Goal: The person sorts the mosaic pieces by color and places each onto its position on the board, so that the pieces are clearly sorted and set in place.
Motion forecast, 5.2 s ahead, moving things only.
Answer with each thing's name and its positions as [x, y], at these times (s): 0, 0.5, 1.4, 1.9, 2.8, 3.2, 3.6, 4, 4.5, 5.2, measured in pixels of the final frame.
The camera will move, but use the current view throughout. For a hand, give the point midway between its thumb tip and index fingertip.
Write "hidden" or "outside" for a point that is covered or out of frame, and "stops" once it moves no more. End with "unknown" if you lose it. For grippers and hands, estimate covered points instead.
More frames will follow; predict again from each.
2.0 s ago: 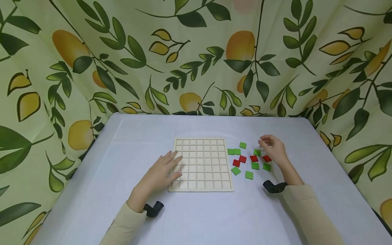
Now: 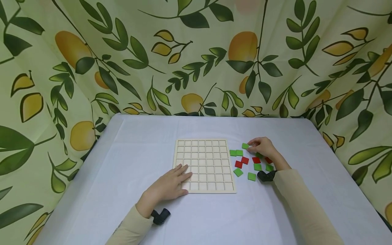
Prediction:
green square tile: [245, 146] [245, 146] [236, 148] [230, 150] [216, 151] [210, 153] [205, 153] [201, 152] [197, 153] [195, 154]
right hand: [251, 148] [250, 148] [241, 150] [235, 153] [221, 154] [215, 155] [210, 155] [205, 155] [200, 155] [198, 156]

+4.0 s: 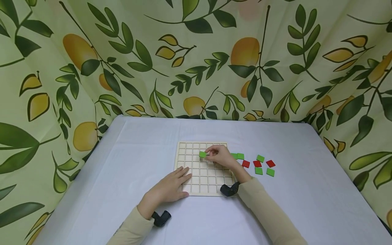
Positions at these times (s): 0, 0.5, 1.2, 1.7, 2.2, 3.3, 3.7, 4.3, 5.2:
right hand: [207, 157] [201, 157] [200, 158] [199, 159] [199, 159] [200, 160] [205, 161] [217, 163] [241, 161]

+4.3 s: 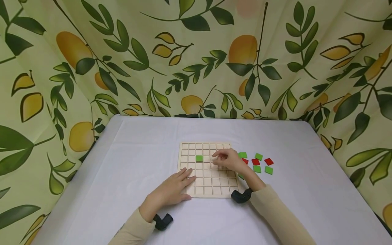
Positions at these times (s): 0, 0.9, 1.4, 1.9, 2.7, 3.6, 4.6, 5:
green square tile: [243, 155] [243, 155] [243, 155] [243, 155] [244, 154] [242, 154] [230, 157] [225, 158]
right hand: [215, 162] [239, 159] [246, 155] [248, 156] [249, 156] [247, 156] [236, 160] [230, 160]

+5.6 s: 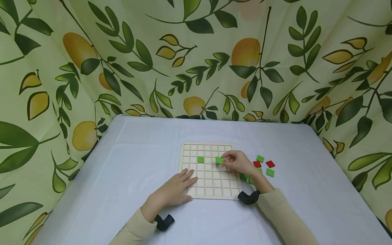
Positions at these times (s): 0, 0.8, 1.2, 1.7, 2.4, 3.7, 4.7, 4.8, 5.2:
green square tile: [219, 160] [211, 158] [209, 158] stops
right hand: [224, 163] [215, 161] [213, 161] [212, 161] [212, 162] [221, 159] [237, 157] stops

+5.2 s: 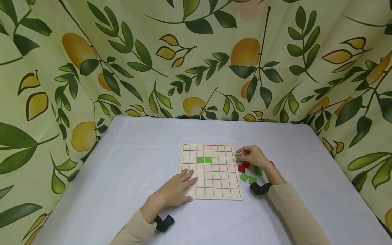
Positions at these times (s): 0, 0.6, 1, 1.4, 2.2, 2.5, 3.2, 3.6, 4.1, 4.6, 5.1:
green square tile: [238, 158] [238, 158] [239, 158] [239, 156] [239, 156] [239, 155] [236, 156] [232, 157] [227, 157] [224, 159] [219, 159]
right hand: [240, 157] [242, 158] [242, 158] [242, 157] [243, 157] [243, 156] [241, 158] [237, 159] [232, 160] [227, 162] [223, 162]

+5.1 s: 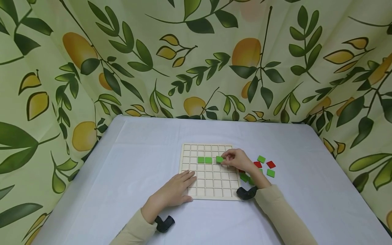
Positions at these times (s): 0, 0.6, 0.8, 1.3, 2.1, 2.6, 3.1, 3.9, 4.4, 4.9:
right hand: [224, 162] [221, 162] [221, 162] [221, 162] [220, 163] [222, 162] [229, 164] [248, 162] [258, 161] [267, 159]

